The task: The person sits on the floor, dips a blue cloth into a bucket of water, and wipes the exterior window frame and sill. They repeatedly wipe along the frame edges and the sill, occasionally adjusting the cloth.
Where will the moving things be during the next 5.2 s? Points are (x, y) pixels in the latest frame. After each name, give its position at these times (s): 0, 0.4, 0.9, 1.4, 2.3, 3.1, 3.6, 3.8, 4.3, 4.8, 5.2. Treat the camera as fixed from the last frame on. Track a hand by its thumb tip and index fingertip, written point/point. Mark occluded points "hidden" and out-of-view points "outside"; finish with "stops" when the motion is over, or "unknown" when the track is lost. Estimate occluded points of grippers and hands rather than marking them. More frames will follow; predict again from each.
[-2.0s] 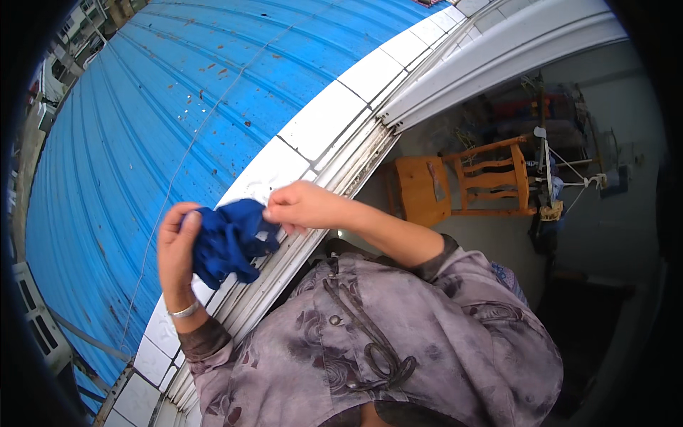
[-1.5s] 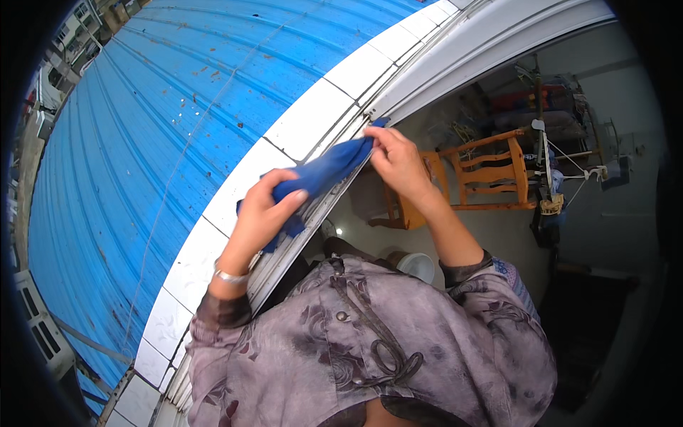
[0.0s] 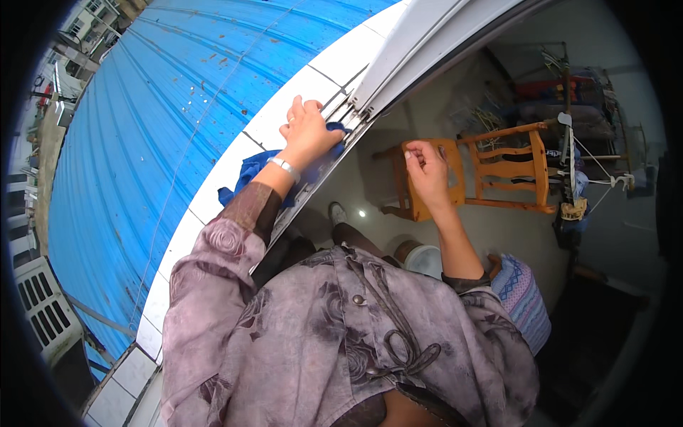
blue cloth: (261, 171) (216, 213) (209, 220) (198, 172) (266, 143) (265, 143) (258, 166) (255, 158) (260, 153) (263, 157) (265, 149)
left hand: (337, 134)/(317, 105) (277, 198)/(263, 171) (179, 167)/(182, 147) (195, 184)/(200, 175) (367, 145)/(349, 139) (371, 145)/(349, 143) (293, 214)/(283, 217) (317, 184)/(307, 188) (360, 142)/(348, 146) (313, 189)/(302, 197) (358, 139)/(344, 148)
right hand: (407, 154)/(408, 147) (376, 155)/(377, 148) (223, 209)/(218, 193) (187, 121)/(185, 126) (408, 181)/(409, 175) (380, 92)/(458, 59) (382, 90)/(459, 58) unknown

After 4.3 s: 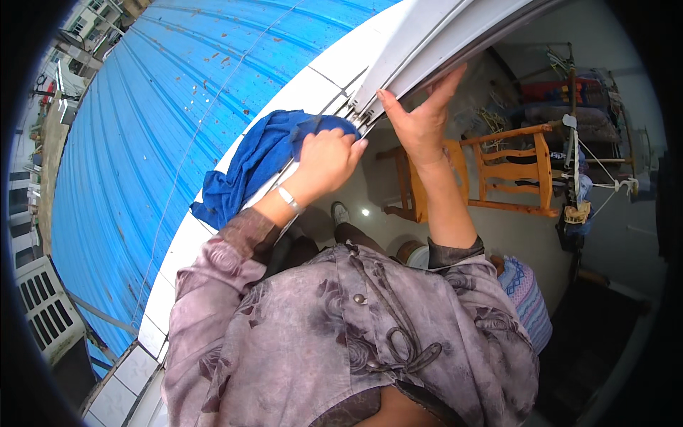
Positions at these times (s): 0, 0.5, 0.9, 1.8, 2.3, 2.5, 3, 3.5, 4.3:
blue cloth: (259, 157) (262, 161) (264, 153) (259, 159) (253, 161) (247, 172) (183, 199) (234, 228) (255, 169)
left hand: (360, 145)/(348, 149) (313, 193)/(302, 201) (358, 142)/(345, 151) (332, 165)/(331, 158) (324, 179)/(321, 171) (296, 213)/(292, 208) (121, 187)/(150, 180) (208, 277)/(208, 280) (266, 198)/(268, 194)
right hand: (379, 95)/(458, 63) (377, 97)/(454, 63) (374, 97)/(450, 65) (378, 96)/(450, 62) (380, 94)/(456, 62) (381, 93)/(460, 61) (243, 193)/(231, 170) (268, 199)/(264, 190) (278, 176)/(276, 161)

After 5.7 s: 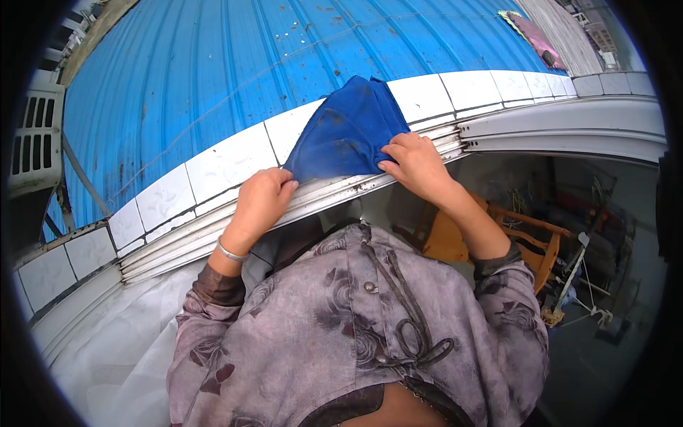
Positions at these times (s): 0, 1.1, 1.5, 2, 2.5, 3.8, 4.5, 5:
blue cloth: (348, 133) (284, 27) (318, 105) (337, 141) (286, 68) (286, 122) (257, 147) (272, 143)
left hand: (293, 183)/(289, 179) (222, 32)/(235, 32) (257, 126)/(261, 131) (315, 197)/(313, 193) (238, 78)/(252, 76) (251, 128)/(264, 121) (201, 162)/(213, 157) (213, 161)/(225, 153)
right hand: (383, 169)/(387, 155) outside (387, 80)/(390, 87) (361, 200)/(366, 192) (315, 45)/(306, 49) (324, 96)/(308, 97) (303, 179)/(301, 174) (316, 168)/(315, 164)

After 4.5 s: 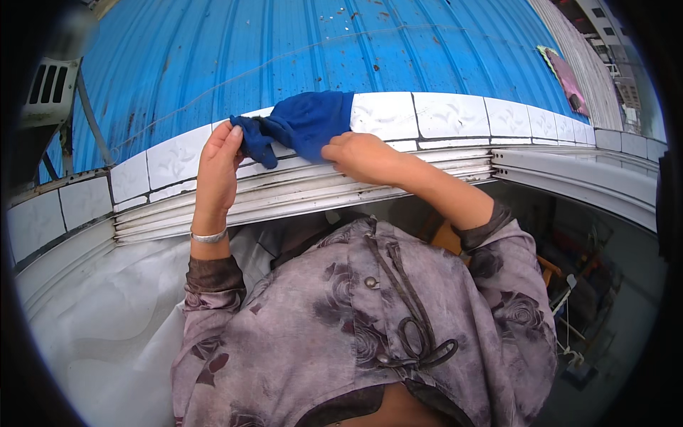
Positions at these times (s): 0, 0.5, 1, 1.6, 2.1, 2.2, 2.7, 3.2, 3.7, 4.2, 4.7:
blue cloth: (299, 125) (317, 124) (332, 124) (333, 123) (411, 87) (427, 121) (339, 78) (271, 140) (380, 73) (352, 79) (400, 113)
left hand: (236, 128)/(250, 124) (249, 128)/(263, 123) (258, 134)/(270, 128) (256, 134)/(267, 127) (357, 104)/(362, 101) (371, 132)/(376, 125) (275, 72)/(279, 68) (209, 164)/(213, 155) (339, 59)/(338, 57) (319, 46)/(322, 44) outside
right hand: (337, 168)/(335, 162) (355, 160)/(353, 155) (393, 158)/(390, 154) (393, 160)/(392, 157) (485, 122)/(487, 110) (474, 142)/(475, 125) (395, 61)/(394, 62) (307, 158)/(308, 152) (440, 74)/(444, 74) (408, 74)/(407, 78) (503, 164)/(491, 143)

